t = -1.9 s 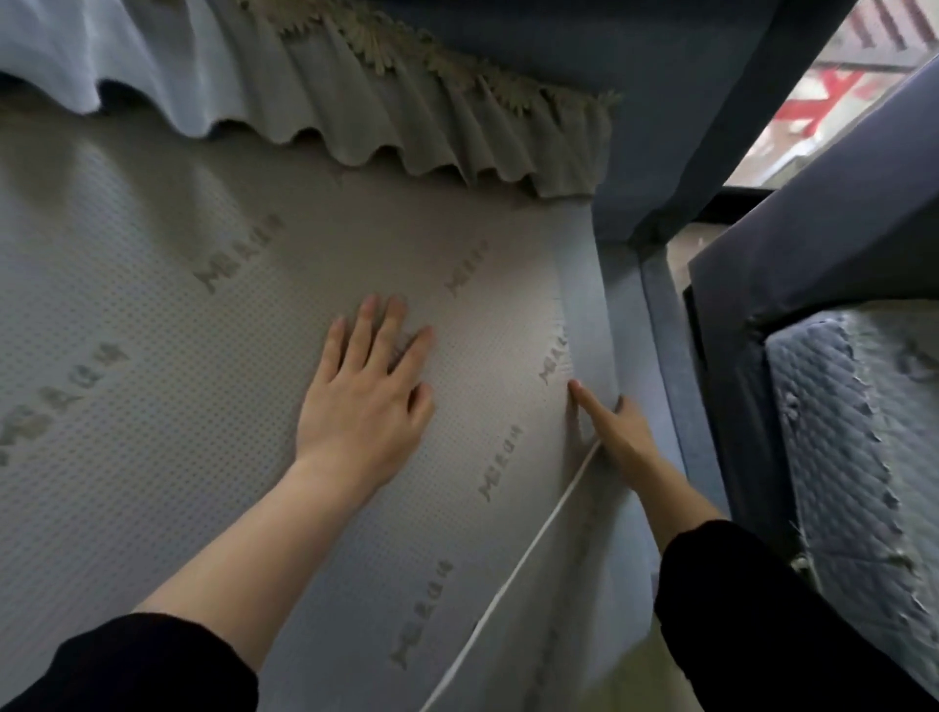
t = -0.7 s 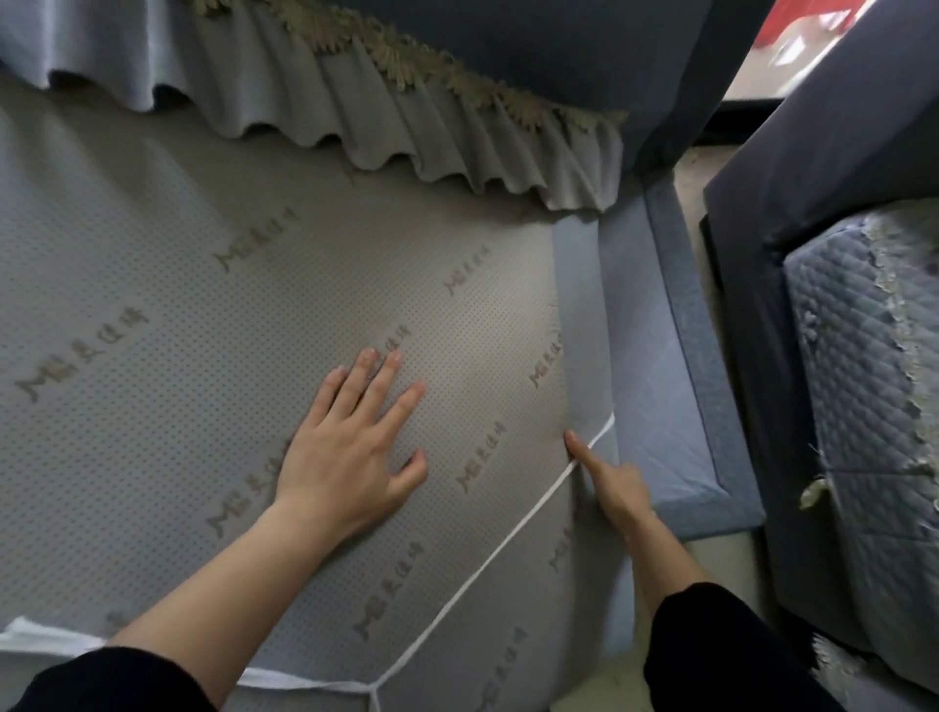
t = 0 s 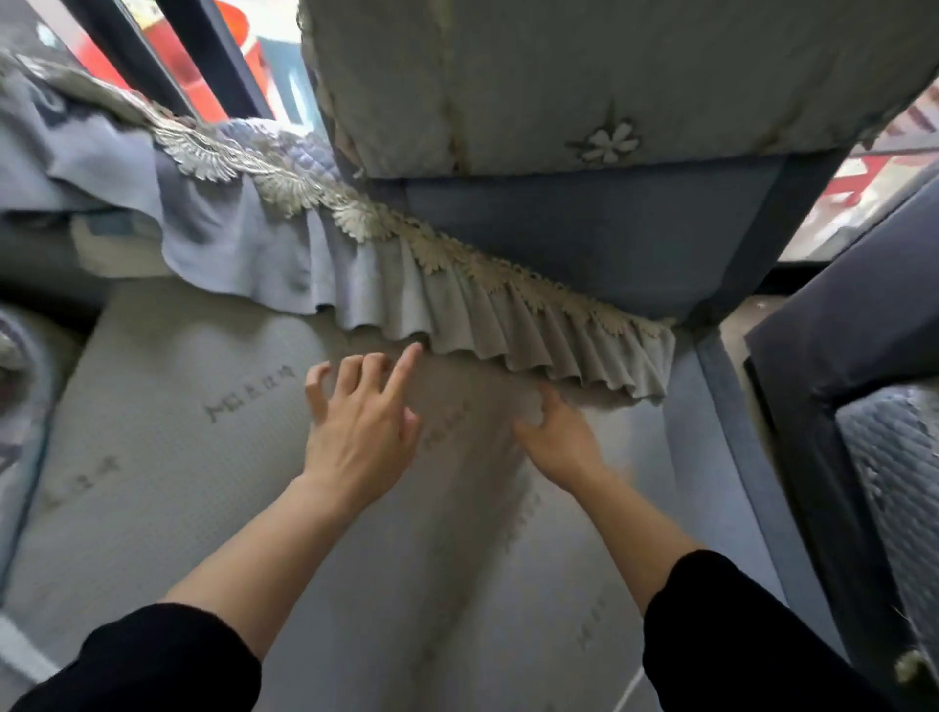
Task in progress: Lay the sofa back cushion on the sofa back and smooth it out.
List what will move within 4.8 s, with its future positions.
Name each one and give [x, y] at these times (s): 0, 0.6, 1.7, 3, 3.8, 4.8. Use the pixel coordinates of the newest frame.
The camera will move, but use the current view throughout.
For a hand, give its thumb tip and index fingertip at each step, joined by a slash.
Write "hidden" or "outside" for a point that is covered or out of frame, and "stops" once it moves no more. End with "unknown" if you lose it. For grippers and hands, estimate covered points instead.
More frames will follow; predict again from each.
grey sofa seat cushion with quilted floral cover: [337, 514] [295, 405] [377, 389] [376, 442] stops
left hand: [399, 414]/[402, 353] [224, 274]/[227, 263] [299, 169]/[288, 184] outside [245, 216]/[234, 163] [379, 248]/[363, 193]
right hand: [510, 414]/[534, 378] [451, 274]/[442, 287] [534, 266]/[553, 212] [237, 94]/[293, 55] [416, 141]/[433, 111] [525, 187]/[537, 170]

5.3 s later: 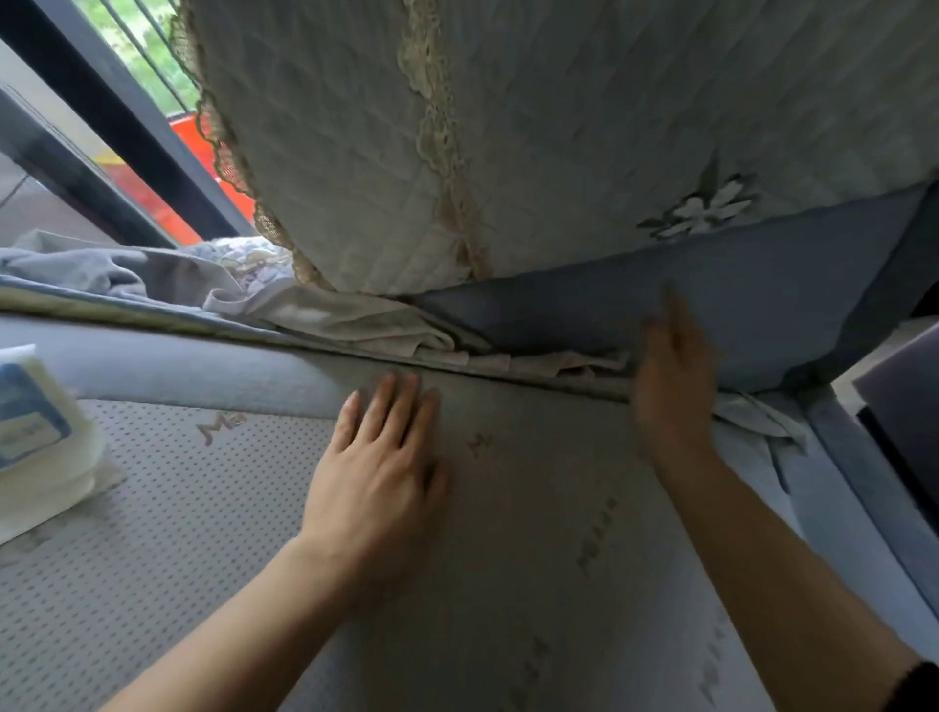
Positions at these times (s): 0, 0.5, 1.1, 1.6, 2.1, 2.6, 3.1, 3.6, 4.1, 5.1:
left hand: [448, 462]/[427, 400] [524, 459]/[497, 383] [634, 431]/[604, 368] [687, 434]/[663, 375] [722, 457]/[696, 394] [763, 496]/[735, 425] [801, 551]/[767, 462] [754, 637]/[705, 507] [608, 661]/[560, 499] outside
right hand: [660, 309]/[664, 286] [708, 324]/[710, 303] [723, 407]/[745, 374] [745, 409]/[774, 375] [747, 485]/[774, 456] [750, 556]/[769, 520] [741, 596]/[758, 546] [687, 639]/[696, 573] [645, 618]/[665, 544] [363, 601]/[426, 475]

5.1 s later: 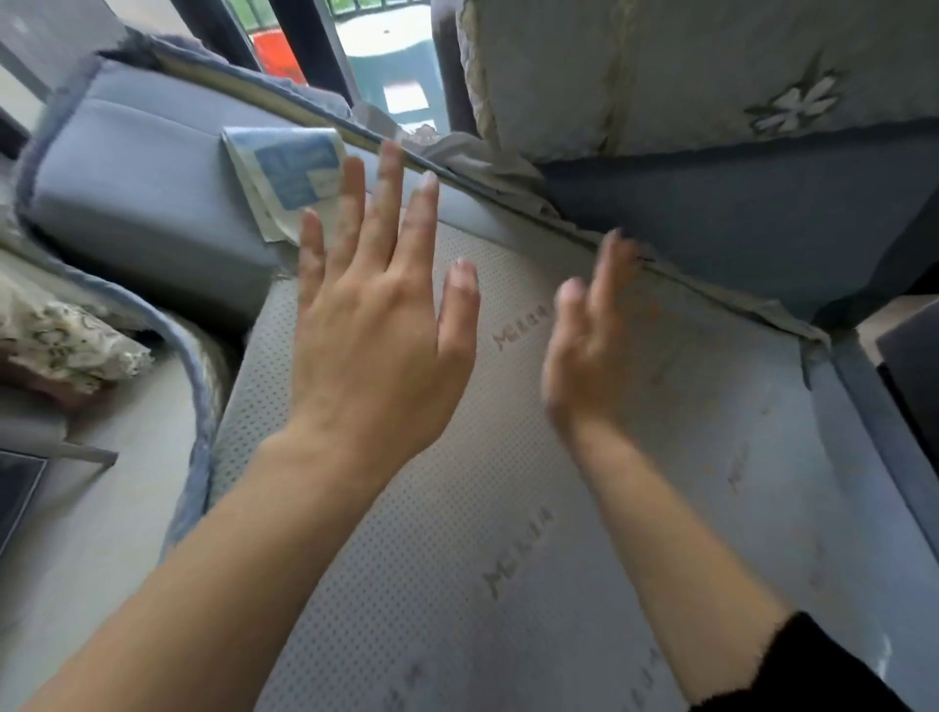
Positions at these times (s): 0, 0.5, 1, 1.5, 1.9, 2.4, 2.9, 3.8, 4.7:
left hand: [458, 248]/[415, 141] [369, 275]/[303, 153] [340, 414]/[241, 273] [409, 568]/[340, 442] [506, 630]/[458, 521] [667, 631]/[608, 518] [754, 589]/[690, 504] [924, 593]/[886, 514] outside
right hand: [566, 285]/[597, 234] [544, 289]/[584, 219] [600, 308]/[634, 196] [756, 421]/[767, 321] [743, 498]/[731, 413] [855, 474]/[849, 407] [937, 477]/[917, 422] [843, 563]/[825, 532] outside

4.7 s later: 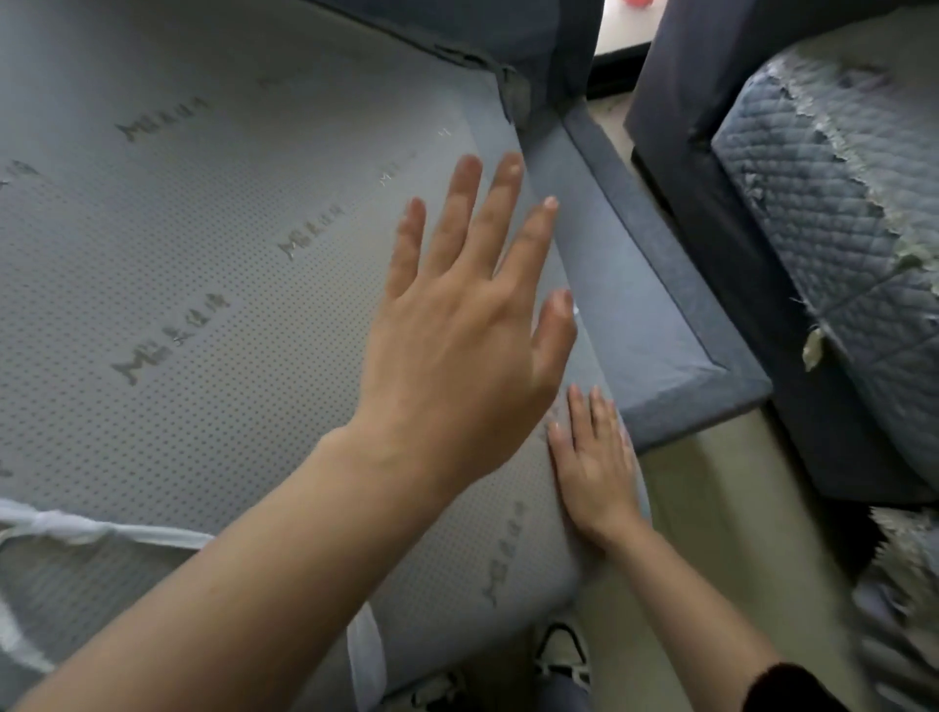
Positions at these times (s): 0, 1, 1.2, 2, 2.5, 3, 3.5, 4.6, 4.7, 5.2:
grey sofa seat cushion with quilted floral cover: [235, 308] [235, 308] [235, 308] [235, 308] [235, 308] [235, 308] [235, 308] [188, 275] [203, 281] [300, 246]
left hand: [561, 281]/[540, 171] [266, 384]/[240, 224] [236, 528]/[237, 435] unknown
right hand: [545, 428]/[569, 389] [406, 538]/[432, 448] [462, 373]/[467, 337] outside outside outside outside unknown

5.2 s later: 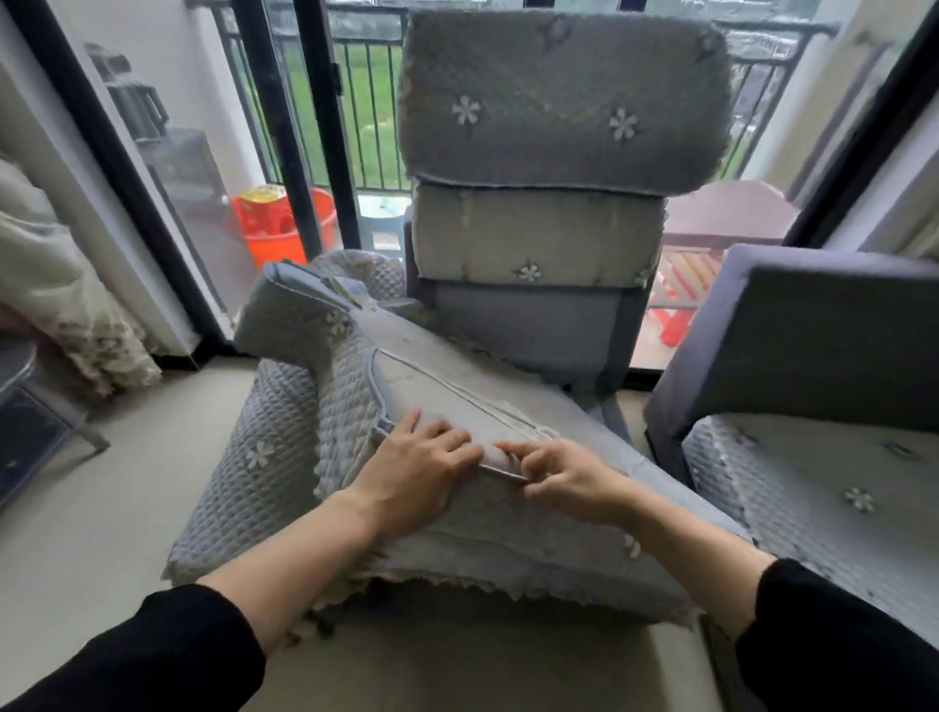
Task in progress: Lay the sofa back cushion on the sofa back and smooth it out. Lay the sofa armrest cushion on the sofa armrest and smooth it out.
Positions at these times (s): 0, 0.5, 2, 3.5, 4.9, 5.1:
grey sofa seat cushion with quilted floral cover: [491, 440] [556, 386] [499, 325] [532, 347] [521, 409] [526, 411]
left hand: [457, 473]/[469, 460] [554, 208]/[546, 214] [416, 254]/[402, 253] [426, 241]/[412, 250] [423, 401]/[396, 408] [428, 404]/[399, 411]
right hand: [522, 498]/[531, 512] [620, 274]/[620, 260] [513, 125]/[525, 123] [524, 205]/[543, 190] [420, 358]/[412, 341] [420, 363]/[415, 345]

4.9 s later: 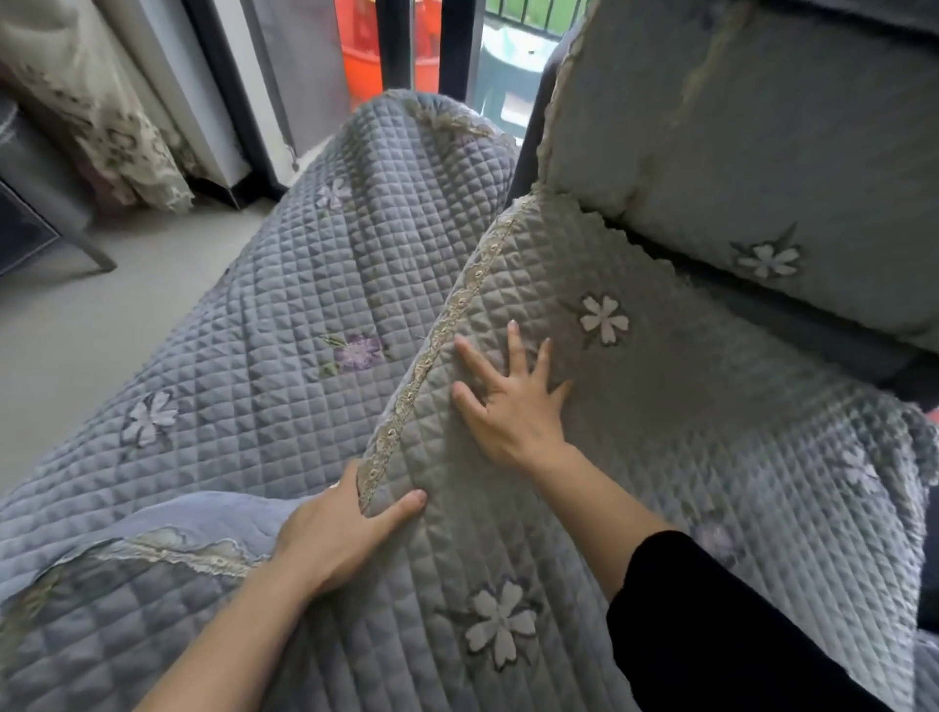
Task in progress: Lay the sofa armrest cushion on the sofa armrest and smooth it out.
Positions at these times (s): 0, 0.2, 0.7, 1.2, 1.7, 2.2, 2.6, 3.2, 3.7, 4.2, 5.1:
grey sofa seat cushion with quilted floral cover: [616, 514] [623, 527] [611, 591] [589, 657] outside outside [585, 683] [610, 654] [665, 691] outside outside
left hand: [424, 488]/[378, 453] [430, 503]/[380, 465] [437, 586]/[392, 543] [280, 701]/outside outside outside/[264, 704] [458, 617]/[453, 549] outside outside outside outside
right hand: [458, 379]/[458, 333] [453, 392]/[460, 346] [452, 463]/[454, 414] [374, 524]/[399, 509] [318, 653]/[347, 622] [309, 609]/[325, 572] [571, 587]/[585, 538] outside outside outside outside

